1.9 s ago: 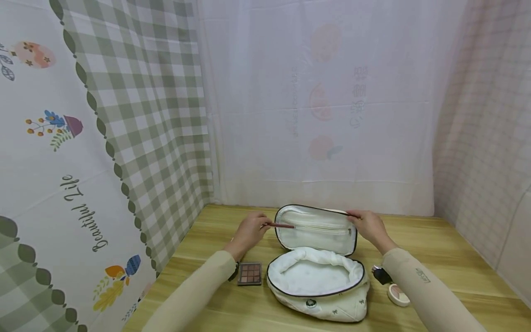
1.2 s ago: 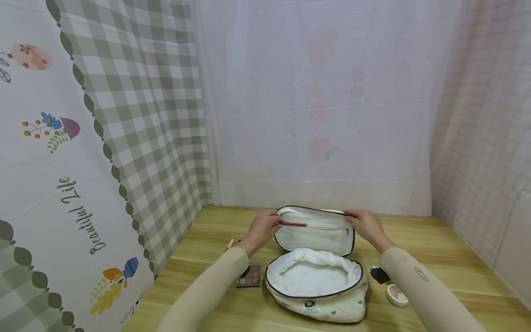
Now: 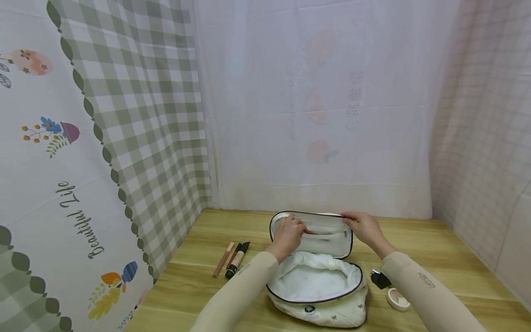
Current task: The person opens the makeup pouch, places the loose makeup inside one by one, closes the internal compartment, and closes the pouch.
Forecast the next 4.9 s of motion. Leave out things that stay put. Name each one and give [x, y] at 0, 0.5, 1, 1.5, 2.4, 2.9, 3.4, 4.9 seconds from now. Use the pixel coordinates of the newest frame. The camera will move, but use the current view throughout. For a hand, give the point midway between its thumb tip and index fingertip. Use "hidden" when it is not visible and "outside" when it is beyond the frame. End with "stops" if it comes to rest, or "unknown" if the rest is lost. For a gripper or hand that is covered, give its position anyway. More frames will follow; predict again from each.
reddish-brown makeup pencil with silver tip: [310, 232] [307, 241] [303, 250] stops
left hand: [310, 232] [310, 236] [296, 237] [247, 236] [221, 261] [222, 265] [223, 269] [221, 263]

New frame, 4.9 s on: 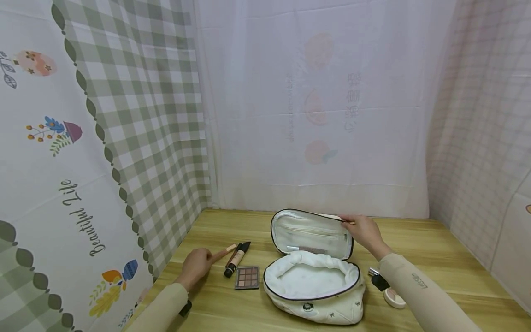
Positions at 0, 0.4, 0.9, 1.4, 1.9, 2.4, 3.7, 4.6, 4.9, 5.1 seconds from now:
pink makeup pencil with peach cap: [221, 254] [218, 251] [222, 241] [231, 238] [246, 233] [261, 231] [306, 229] [314, 231] [317, 234] [317, 234]
left hand: [221, 262] [214, 257] [217, 248] [227, 243] [240, 239] [255, 235] [297, 228] [309, 231] [310, 236] [308, 237]

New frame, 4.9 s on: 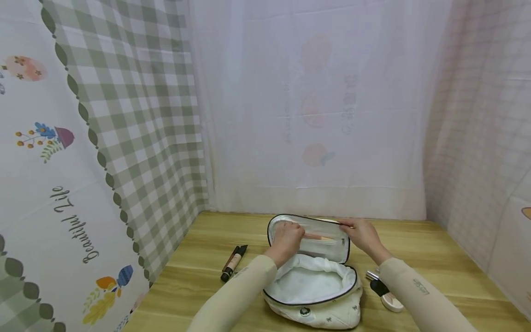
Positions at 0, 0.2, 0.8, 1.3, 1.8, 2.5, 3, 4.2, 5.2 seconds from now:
pink makeup pencil with peach cap: [314, 237] [314, 238] [312, 252] stops
left hand: [307, 239] [305, 240] [307, 241] [293, 238] [259, 225] [230, 241] [229, 254] [233, 262] [228, 267]

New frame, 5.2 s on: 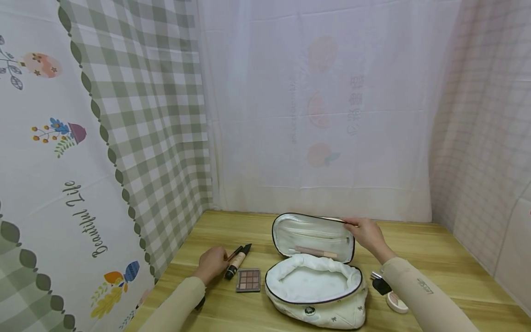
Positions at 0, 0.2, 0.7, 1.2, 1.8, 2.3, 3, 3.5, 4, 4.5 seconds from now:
brown makeup pencil with black cap: [233, 255] [232, 255] [229, 252] [228, 250] [230, 242] [234, 235] [246, 231] [257, 229] [274, 228] [291, 230]
left hand: [232, 266] [230, 266] [228, 259] [227, 255] [229, 247] [234, 241] [246, 235] [256, 233] [272, 232] [289, 232]

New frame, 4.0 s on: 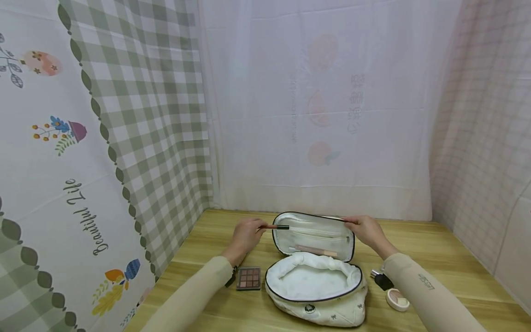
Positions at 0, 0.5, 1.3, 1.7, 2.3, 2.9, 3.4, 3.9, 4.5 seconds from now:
brown makeup pencil with black cap: [274, 227] [291, 228] [305, 228] [313, 231] [309, 244] stops
left hand: [273, 230] [289, 231] [304, 231] [312, 234] [312, 236] [307, 235] [301, 236] [294, 235] [271, 241]
right hand: [351, 224] [351, 225] [350, 224] [349, 224] [348, 223] [348, 222] [349, 220] [349, 223] [343, 254]

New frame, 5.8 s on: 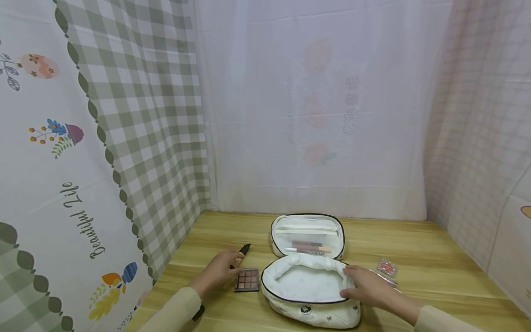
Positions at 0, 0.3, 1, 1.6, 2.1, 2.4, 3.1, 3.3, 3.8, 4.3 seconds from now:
nine-pan brown eyeshadow palette: [247, 279] [247, 279] [247, 281] [248, 280] [247, 280] [248, 276] [250, 261] [257, 257] [285, 257] [312, 266]
left hand: [248, 266] [250, 274] [254, 281] [253, 284] [253, 284] [253, 278] [257, 264] [264, 260] [291, 259] [319, 268]
right hand: [348, 286] [351, 291] [354, 293] stops

